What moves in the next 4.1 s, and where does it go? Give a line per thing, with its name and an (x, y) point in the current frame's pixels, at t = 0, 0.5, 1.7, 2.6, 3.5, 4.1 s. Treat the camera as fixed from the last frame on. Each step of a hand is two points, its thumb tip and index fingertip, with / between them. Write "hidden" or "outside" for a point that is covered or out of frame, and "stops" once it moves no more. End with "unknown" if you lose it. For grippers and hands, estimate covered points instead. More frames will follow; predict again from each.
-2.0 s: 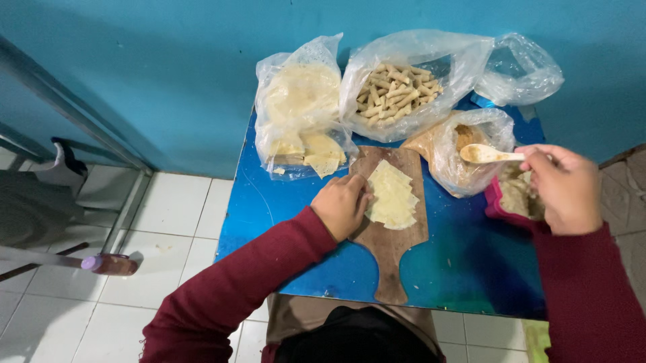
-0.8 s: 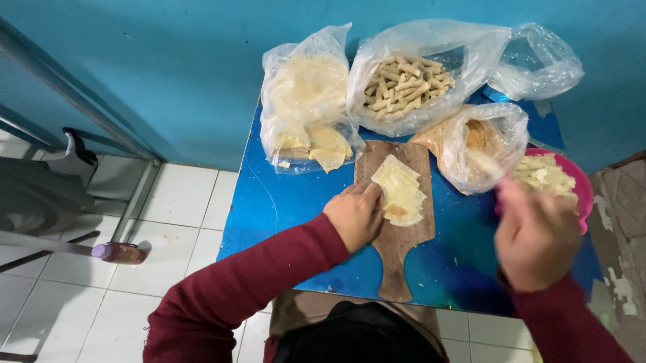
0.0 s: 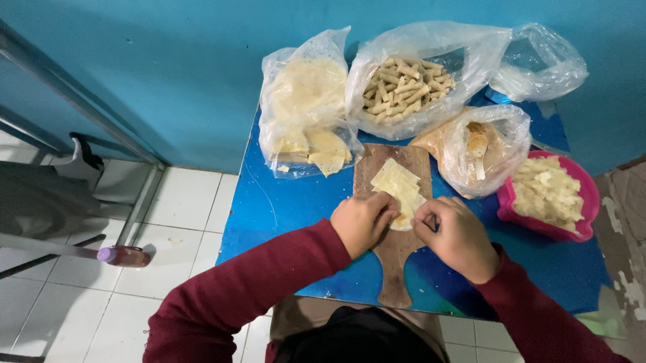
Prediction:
thin pale yellow pastry wrapper: (402, 214) (401, 208) (399, 211) (390, 205) (400, 208) (392, 201)
left hand: (396, 213)/(391, 208) (393, 216)/(397, 202) (392, 210)/(387, 207) (386, 203)/(387, 202) (394, 205)/(389, 202) (388, 204)/(387, 201)
right hand: (415, 223)/(422, 220) (417, 214)/(415, 204) (405, 212)/(406, 208) (397, 226)/(395, 215) (407, 209)/(414, 203) (399, 206)/(401, 204)

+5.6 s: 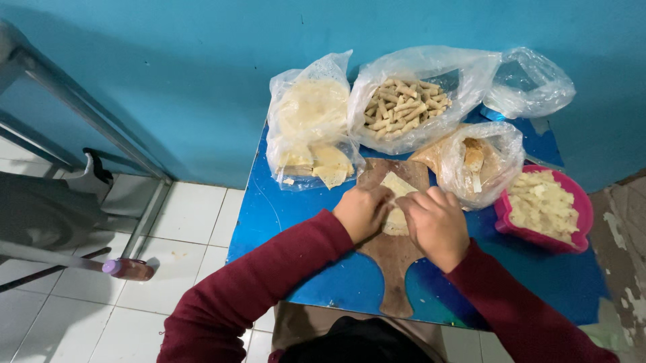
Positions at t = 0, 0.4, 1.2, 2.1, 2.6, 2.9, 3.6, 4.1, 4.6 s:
small white plastic spoon: (474, 166) (474, 166) (470, 167) (483, 157) (482, 155) (496, 154) (493, 158) (455, 192) (426, 212)
thin pale yellow pastry wrapper: (392, 203) (382, 189) hidden hidden hidden hidden hidden hidden hidden
left hand: (392, 204)/(391, 196) (385, 210)/(381, 192) (395, 124)/(397, 110) (381, 219)/(372, 207) (381, 218)/(375, 210) (382, 218)/(376, 213) (387, 216)/(385, 204) (389, 215)/(389, 202) (393, 215)/(392, 204)
right hand: (405, 209)/(399, 201) (416, 186)/(413, 177) (455, 201)/(468, 183) (491, 162)/(495, 164) (497, 151)/(493, 148) (527, 150)/(521, 148) (522, 157)/(516, 153) (498, 195)/(489, 189) (462, 216)/(459, 209)

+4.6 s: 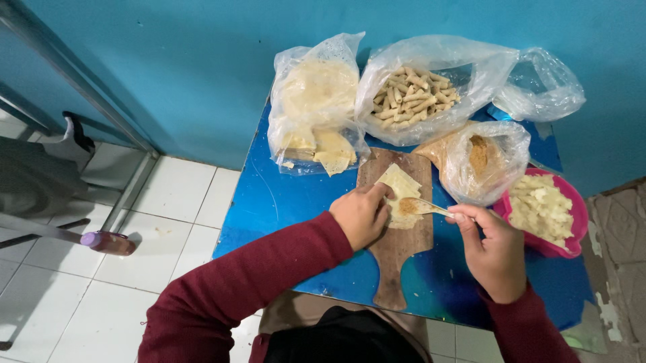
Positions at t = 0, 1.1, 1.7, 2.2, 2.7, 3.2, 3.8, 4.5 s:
small white plastic spoon: (423, 207) (424, 206) (478, 167) stops
left hand: (389, 207)/(388, 196) (388, 206)/(391, 195) (390, 206)/(392, 196) (395, 209)/(402, 196) (392, 213)/(400, 199) (388, 217)/(397, 210) (393, 208)/(391, 200) (389, 210)/(388, 204)
right hand: (458, 214)/(455, 206) (460, 212)/(457, 206) (496, 176)/(504, 156) (412, 220)/(418, 214) (420, 210)/(418, 200) (414, 224)/(412, 207) (402, 214)/(407, 208) (397, 214)/(400, 208)

